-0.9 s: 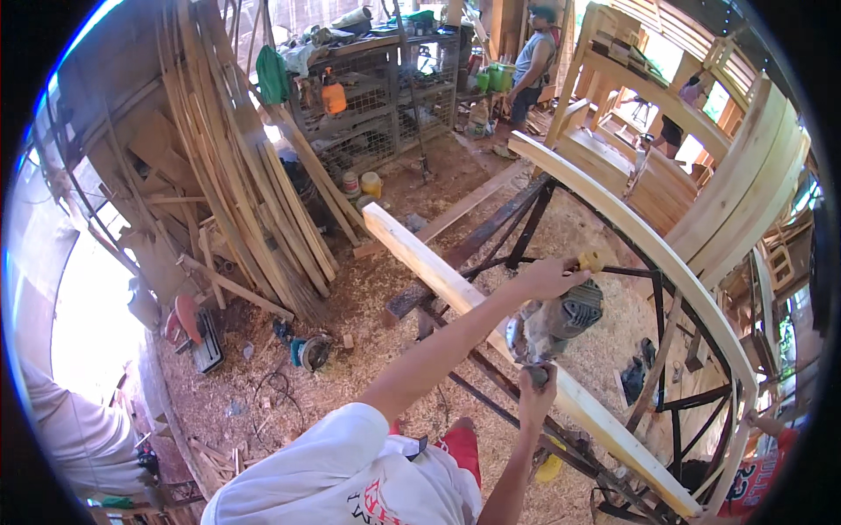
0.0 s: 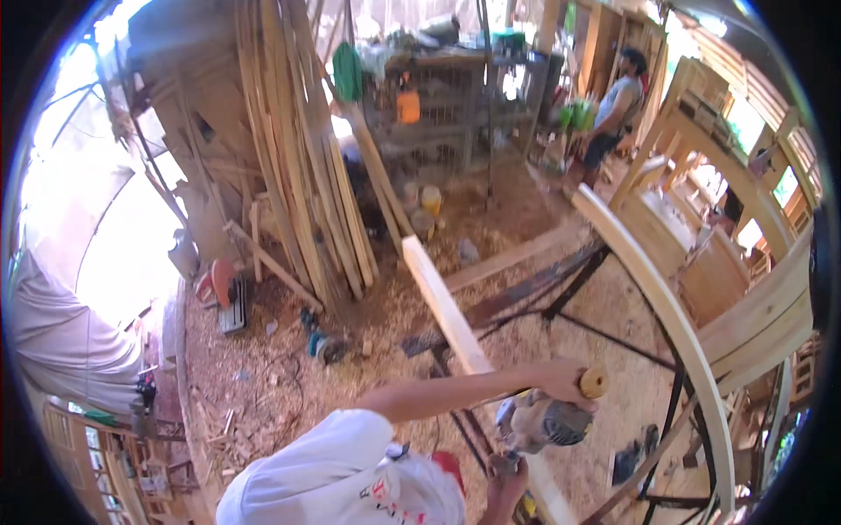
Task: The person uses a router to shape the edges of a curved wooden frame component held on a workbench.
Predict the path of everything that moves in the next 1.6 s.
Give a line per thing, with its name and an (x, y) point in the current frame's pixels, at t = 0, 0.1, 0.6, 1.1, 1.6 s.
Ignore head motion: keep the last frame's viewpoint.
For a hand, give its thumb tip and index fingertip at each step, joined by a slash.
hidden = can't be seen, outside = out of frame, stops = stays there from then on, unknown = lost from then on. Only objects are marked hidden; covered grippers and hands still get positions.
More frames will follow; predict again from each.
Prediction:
gray and yellow electric router: (545, 421) (547, 432) (500, 415) (492, 337) (498, 290)
left hand: (588, 412)/(587, 389) (585, 420)/(587, 400) (504, 375)/(497, 372) (486, 279)/(479, 277) (482, 251)/(478, 249)
right hand: (516, 458)/(513, 454) (525, 466)/(520, 459) (513, 466)/(510, 454) (512, 405)/(511, 405) (508, 339)/(511, 341)

